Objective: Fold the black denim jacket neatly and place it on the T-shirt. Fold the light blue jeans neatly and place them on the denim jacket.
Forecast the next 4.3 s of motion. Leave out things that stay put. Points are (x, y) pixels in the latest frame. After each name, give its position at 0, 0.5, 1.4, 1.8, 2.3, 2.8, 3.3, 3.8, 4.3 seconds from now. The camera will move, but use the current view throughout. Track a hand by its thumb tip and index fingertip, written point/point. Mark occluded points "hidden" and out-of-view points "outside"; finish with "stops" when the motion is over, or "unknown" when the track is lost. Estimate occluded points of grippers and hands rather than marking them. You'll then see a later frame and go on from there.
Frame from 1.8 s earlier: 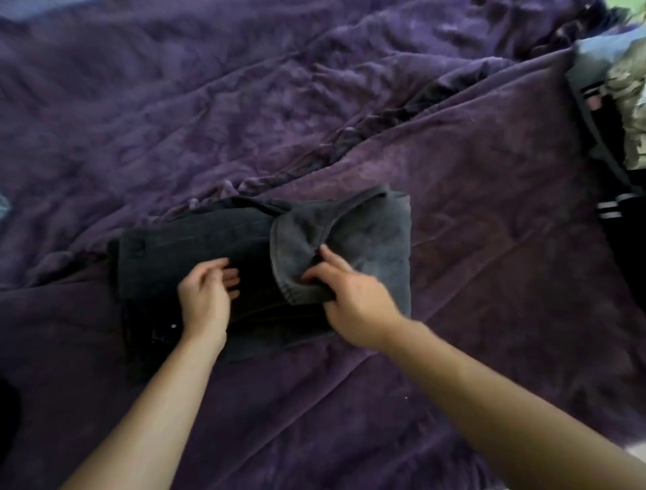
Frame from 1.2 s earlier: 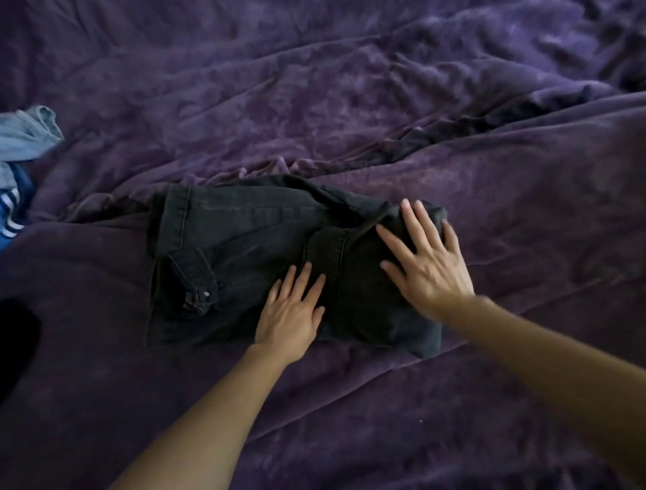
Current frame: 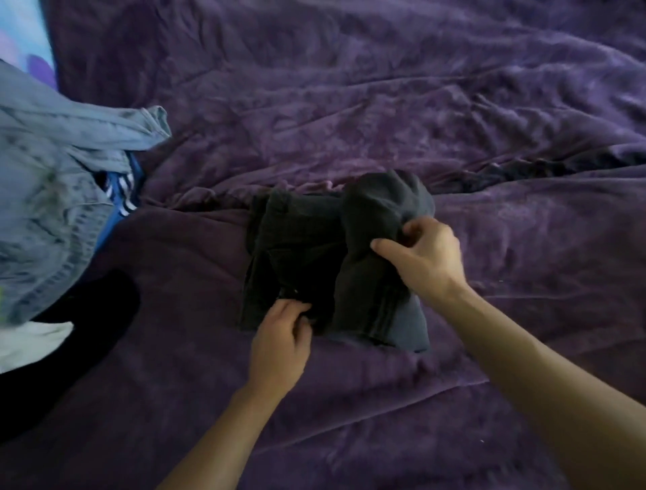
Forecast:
black denim jacket: (338, 265) (305, 265) (312, 259) (320, 288) (579, 482) hidden outside outside outside
left hand: (303, 317)/(310, 303) (194, 282)/(205, 268) (284, 231)/(268, 243) (288, 249)/(263, 247) (537, 400)/(469, 346) unknown
right hand: (372, 239)/(398, 235) (273, 250)/(262, 249) (328, 246)/(352, 216) (350, 279)/(387, 254) outside unknown

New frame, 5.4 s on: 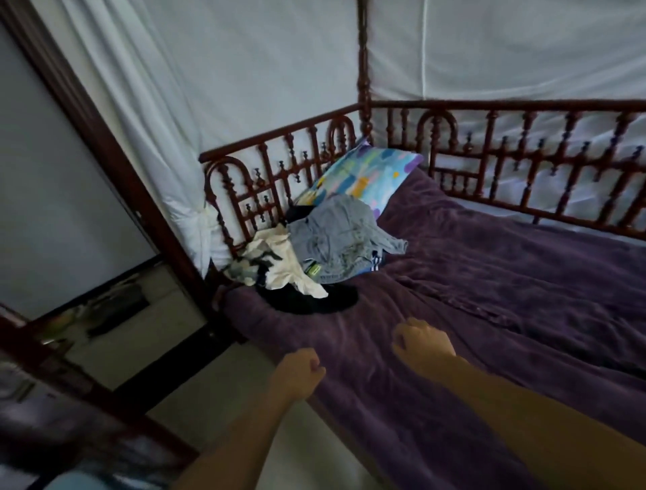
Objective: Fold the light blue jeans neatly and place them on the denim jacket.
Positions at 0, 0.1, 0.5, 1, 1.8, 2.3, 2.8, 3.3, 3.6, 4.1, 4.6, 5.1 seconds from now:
light blue jeans: (341, 238) (341, 238) (341, 238) (341, 238) (325, 226) (326, 195) (326, 178) (326, 161) (317, 123) (310, 111) (393, 242) (555, 425)
left hand: (322, 369)/(317, 370) (311, 349)/(306, 351) (293, 290)/(290, 291) (296, 260)/(295, 261) (307, 227)/(311, 225) (319, 133)/(311, 137) (299, 98)/(305, 101) (278, 89)/(281, 89) (259, 57)/(266, 53) (275, 11)/(279, 7) (444, 142)/(450, 151) outside
right hand: (392, 340)/(397, 336) (376, 324)/(382, 322) (350, 285)/(354, 285) (347, 263)/(355, 267) (340, 227)/(337, 225) (319, 159)/(329, 152) (328, 155)/(345, 136) (374, 113)/(365, 115) (334, 14)/(338, 27) (313, 10)/(328, 11) (479, 249)/(481, 252) outside

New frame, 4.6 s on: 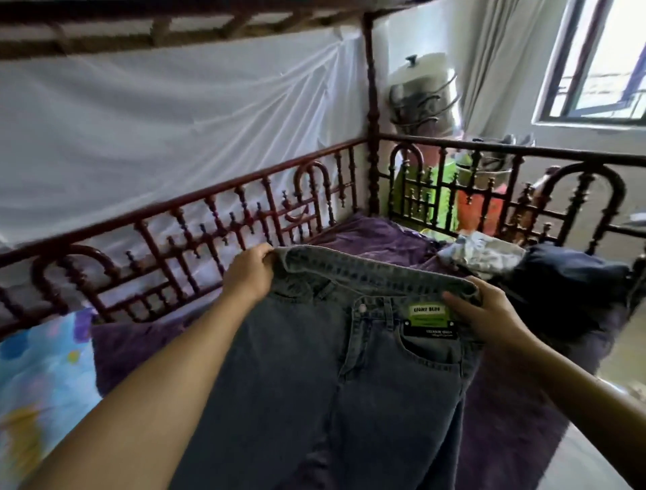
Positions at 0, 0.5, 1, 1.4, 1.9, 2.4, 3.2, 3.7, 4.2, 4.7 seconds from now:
light blue jeans: (338, 384) (465, 349) (452, 373) (422, 398) (401, 403) (390, 409) (388, 413) (390, 431) (421, 416) (427, 400)
left hand: (269, 251)/(278, 256) (437, 272)/(437, 276) (410, 325)/(407, 324) (363, 381)/(352, 369) (348, 381)/(336, 370) (256, 463)/(234, 468) (344, 482)/(345, 482) (474, 467)/(465, 454) outside/(503, 478) (478, 423)/(483, 429)
right hand: (440, 296)/(446, 297) (534, 313)/(541, 318) (511, 338)/(511, 331) (451, 320)/(444, 314) (443, 320)/(430, 303) (357, 368)/(350, 362) (379, 387)/(373, 373) (523, 391)/(502, 373) (554, 387)/(538, 376) (544, 353)/(543, 350)

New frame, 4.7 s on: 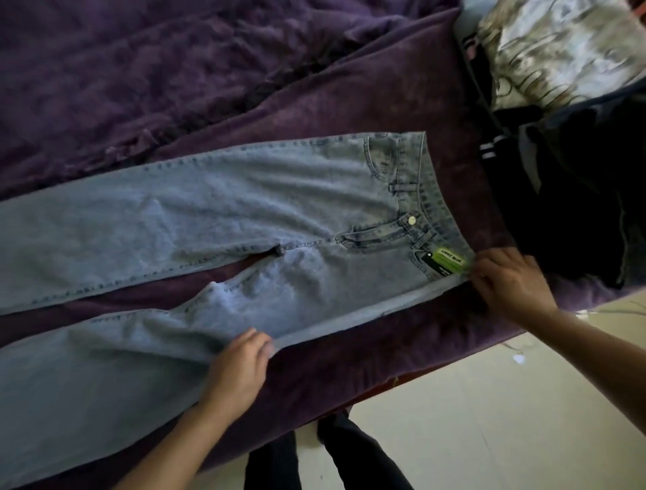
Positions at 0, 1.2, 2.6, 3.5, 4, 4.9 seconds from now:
light blue jeans: (232, 273) (210, 212) (131, 225) (197, 201) (241, 205) (194, 207)
left hand: (269, 341)/(271, 352) (137, 229)/(127, 222) outside (132, 205)/(133, 194) (243, 222)/(232, 202) (187, 260)/(186, 254)
right hand: (477, 278)/(479, 273) (333, 162)/(329, 136) (141, 177)/(144, 157) (220, 223)/(235, 190) (365, 175)/(375, 159) (206, 181)/(222, 161)

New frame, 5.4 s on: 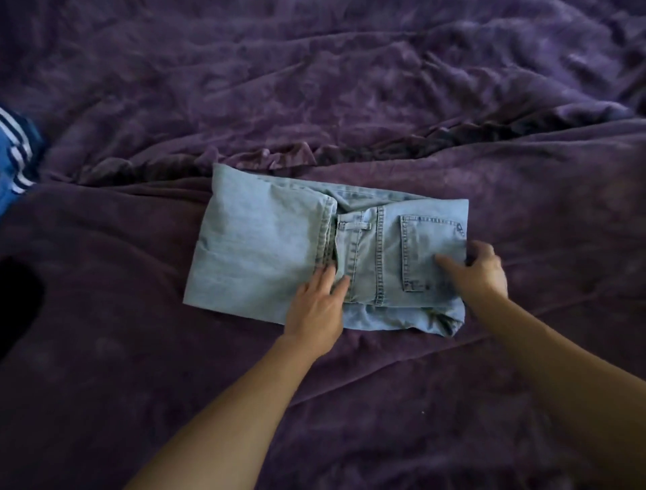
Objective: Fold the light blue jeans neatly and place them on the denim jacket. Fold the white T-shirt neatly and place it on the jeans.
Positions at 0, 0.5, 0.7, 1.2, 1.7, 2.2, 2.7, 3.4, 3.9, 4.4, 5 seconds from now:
light blue jeans: (328, 253) (308, 252) (264, 240) (269, 244) (274, 249) (265, 280) outside hidden outside outside outside
left hand: (335, 301)/(344, 267) (275, 275)/(282, 263) (161, 299)/(171, 288) (240, 266)/(240, 234) (240, 196)/(223, 162) (229, 251)/(231, 214) outside unknown
right hand: (437, 255)/(462, 248) (352, 246)/(363, 243) (211, 235)/(229, 233) (273, 257)/(286, 221) (298, 222)/(325, 197) (297, 277)/(318, 221) outside unknown

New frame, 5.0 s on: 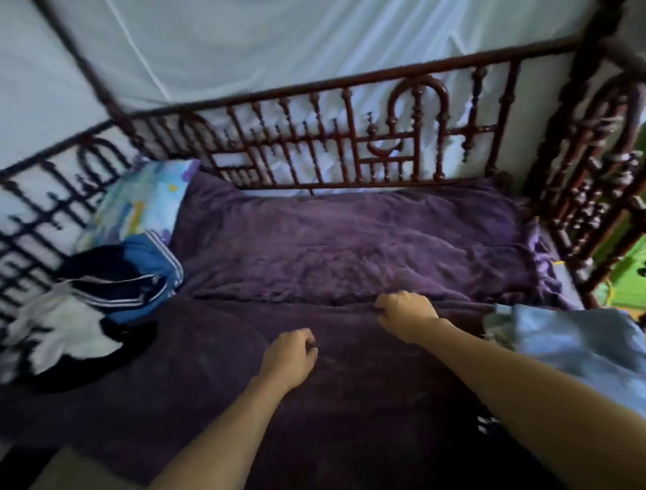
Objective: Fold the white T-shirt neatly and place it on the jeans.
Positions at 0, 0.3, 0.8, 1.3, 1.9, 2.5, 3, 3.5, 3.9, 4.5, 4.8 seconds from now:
white T-shirt with black print: (55, 328) (55, 328) (55, 328) (55, 328) (55, 328) (45, 330) (25, 318) outside outside outside (75, 353)
left hand: (316, 345)/(315, 339) (110, 414)/(111, 410) outside outside outside (63, 328)/(80, 314) (26, 294)/(12, 289) outside outside (16, 200)/(19, 199) (139, 233)/(148, 235)
right hand: (380, 315)/(379, 306) (218, 352)/(225, 338) (38, 384)/(49, 373) (33, 354)/(43, 345) (47, 358)/(58, 355) (85, 346)/(89, 347) (76, 316)/(77, 311) outside outside outside (121, 382)/(116, 402)

